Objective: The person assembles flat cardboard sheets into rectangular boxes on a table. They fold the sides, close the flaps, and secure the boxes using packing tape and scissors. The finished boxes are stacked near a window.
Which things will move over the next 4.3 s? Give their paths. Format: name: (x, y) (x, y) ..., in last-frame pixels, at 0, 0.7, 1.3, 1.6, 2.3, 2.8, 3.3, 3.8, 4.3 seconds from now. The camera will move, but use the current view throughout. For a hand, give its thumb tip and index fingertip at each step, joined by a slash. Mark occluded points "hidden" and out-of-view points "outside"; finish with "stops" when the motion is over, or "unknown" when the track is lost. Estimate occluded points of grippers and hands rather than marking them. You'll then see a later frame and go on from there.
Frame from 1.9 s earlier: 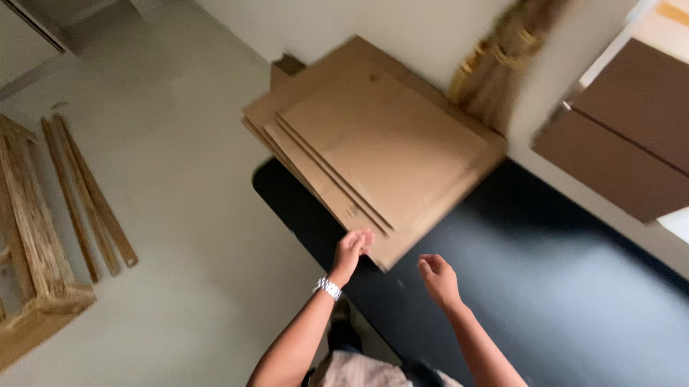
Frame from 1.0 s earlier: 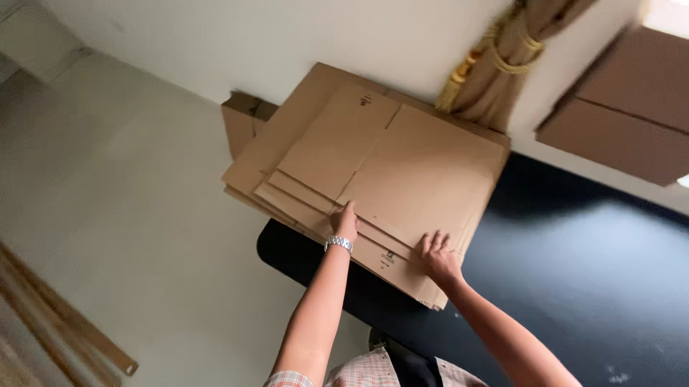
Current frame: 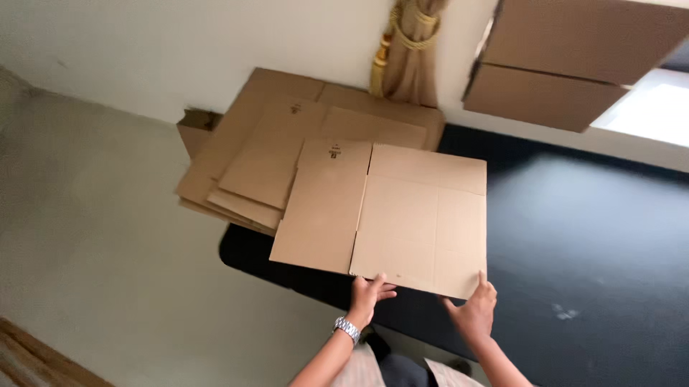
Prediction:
brown cardboard box: (382, 215) (609, 301) outside outside outside outside outside outside outside
left hand: (385, 273)/(386, 286) (595, 363)/(588, 366) (551, 360)/(569, 342) (629, 330)/(645, 314) outside outside (682, 315)/(631, 260) outside/(681, 323) outside/(684, 298)
right hand: (441, 297)/(482, 271) outside/(668, 364) outside outside outside outside outside outside outside

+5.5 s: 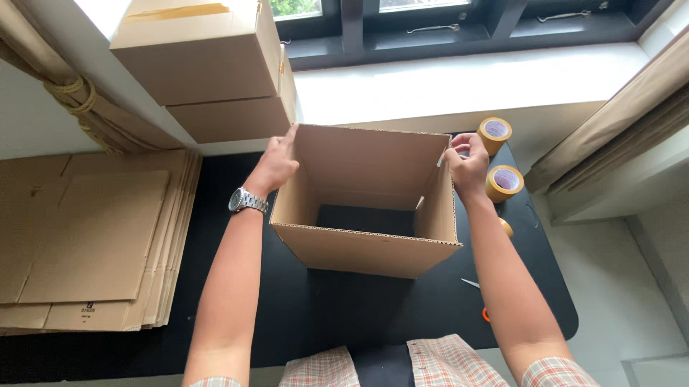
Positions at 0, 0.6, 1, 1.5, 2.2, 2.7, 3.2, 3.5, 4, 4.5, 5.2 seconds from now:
brown cardboard box: (368, 202) (374, 203) (376, 205) (377, 207) (377, 217) (377, 216) (377, 213) (375, 223) stops
thin roll of brown packing tape: (505, 228) (505, 228) (505, 228) (505, 228) (505, 228) (505, 228) (492, 231) (491, 234) (479, 184) (375, 207) (354, 212)
left hand: (293, 171)/(298, 125) (322, 167)/(311, 136) (305, 197)/(316, 195) (304, 230)/(296, 232) (331, 209)/(305, 187) (316, 215)/(305, 188) (310, 218)/(304, 200) (307, 219)/(303, 200) (330, 221)/(339, 207) (339, 228)/(333, 192) (331, 210)/(329, 211)
right hand: (448, 156)/(453, 144) (402, 166)/(404, 157) (420, 196)/(429, 178) (496, 139)/(454, 136) (435, 193)/(451, 180) (432, 200)/(443, 194) (482, 241)/(507, 222) (482, 237)/(498, 224) (499, 182)/(484, 196) (387, 195)/(384, 213) (363, 225)/(365, 206)

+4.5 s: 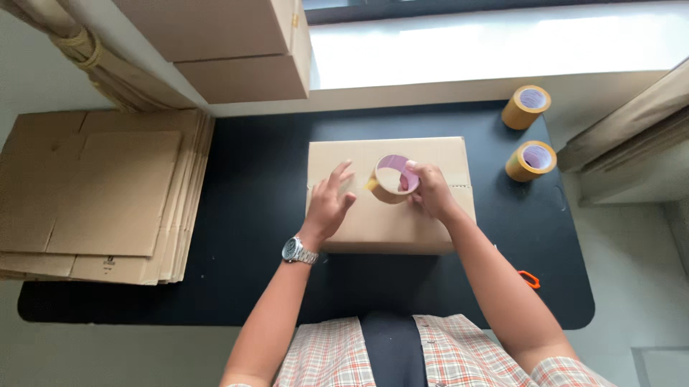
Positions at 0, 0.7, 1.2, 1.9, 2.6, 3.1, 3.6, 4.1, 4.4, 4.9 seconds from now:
thin roll of brown packing tape: (394, 178) (370, 182) (370, 174) (363, 177) (361, 177) (395, 177) (438, 183) (480, 184) (498, 192) (505, 194)
left hand: (355, 198)/(350, 160) (348, 179)/(346, 180) (299, 177)/(300, 179) (317, 187)/(317, 191) (316, 168)/(320, 169) (316, 171)/(318, 172) (312, 171)/(317, 176) stops
right hand: (408, 166)/(404, 185) (381, 196)/(383, 177) (385, 186)/(394, 165) (374, 184)/(380, 156) (370, 192)/(376, 154) (418, 184)/(401, 155) (462, 183)/(432, 163) (489, 179)/(470, 165) (508, 185)/(497, 164) (519, 185)/(500, 173)

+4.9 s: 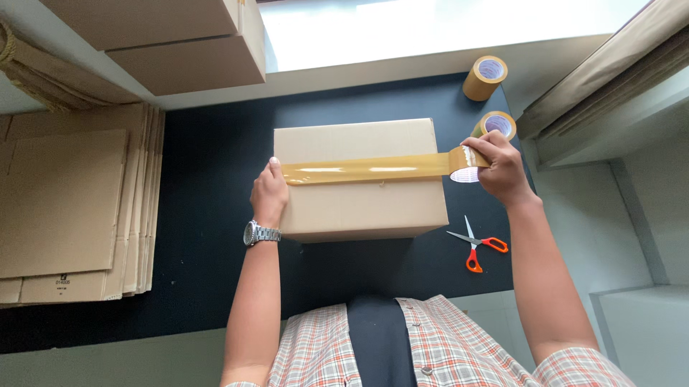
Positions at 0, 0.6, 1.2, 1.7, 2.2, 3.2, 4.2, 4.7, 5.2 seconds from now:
thin roll of brown packing tape: (468, 163) (453, 168) (452, 173) (446, 174) (446, 174) (425, 185) (429, 179) (456, 134) (158, 170)
orange-handled scissors: (475, 243) (475, 243) (475, 243) (475, 243) (474, 241) (499, 229) (475, 211) (463, 250) (461, 240)
left hand: (270, 158)/(280, 166) (297, 159)/(275, 145) (432, 202)/(415, 153) (363, 182)/(354, 156) (250, 187)/(224, 165) (418, 184)/(410, 174) (413, 176)/(412, 166) (425, 144)/(427, 128) (175, 194)/(157, 192)
right hand: (482, 153)/(463, 142) (456, 159)/(445, 148) (448, 167)/(433, 158) (471, 216)/(482, 206) (448, 263)/(475, 248) (443, 230)/(423, 257) (413, 215)/(412, 233) (441, 270)/(470, 258) (453, 190)/(466, 187)

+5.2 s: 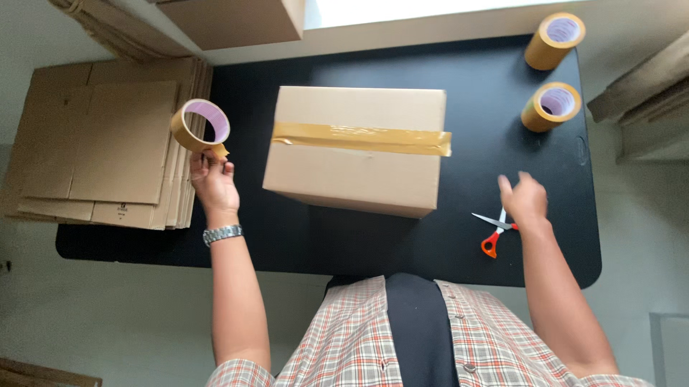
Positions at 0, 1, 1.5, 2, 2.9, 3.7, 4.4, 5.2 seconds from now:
brown cardboard box: (357, 151) (367, 152) (364, 158) (375, 163) (384, 164) (364, 148) (364, 156) (357, 178)
thin roll of brown packing tape: (200, 125) (279, 90) (254, 109) (220, 119) (245, 187) (292, 128) (297, 166) (358, 182)
left hand: (218, 150)/(203, 147) (301, 119)/(286, 107) (281, 120)/(286, 129) (252, 132)/(251, 140) (278, 199)/(266, 193) (311, 153)/(306, 139) (323, 180)/(306, 171) (344, 188)/(348, 166)
right hand: (503, 177)/(520, 176) (452, 142)/(449, 149) (464, 137)/(451, 142) (462, 139)/(468, 130) (473, 138)/(475, 143) (384, 224)/(389, 197) (401, 182)/(387, 97) (377, 188)/(371, 168)

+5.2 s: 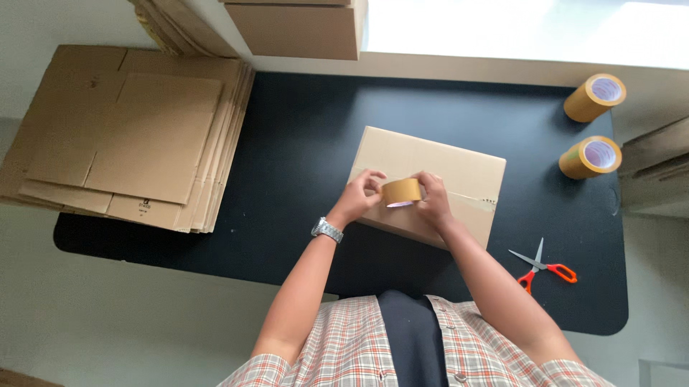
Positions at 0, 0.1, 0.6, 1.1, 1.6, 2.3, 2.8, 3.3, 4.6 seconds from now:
thin roll of brown packing tape: (401, 192) (396, 191) (392, 189) (390, 182) (386, 179) (360, 180) (358, 179) (367, 175) (516, 207)
left hand: (382, 197)/(386, 176) (375, 192)/(371, 166) (366, 195)/(381, 174) (372, 187)/(368, 169) (349, 169)/(347, 151) (331, 176)/(322, 162) (336, 173)/(331, 162) (349, 174)/(350, 161) (343, 158)/(344, 171)
right hand: (412, 198)/(409, 179) (407, 191)/(405, 179) (404, 191)/(403, 177) (397, 190)/(401, 170) (394, 187)/(399, 170) (369, 191)/(359, 157) (369, 188)/(359, 155) (378, 186)/(379, 162) (521, 205)/(509, 188)

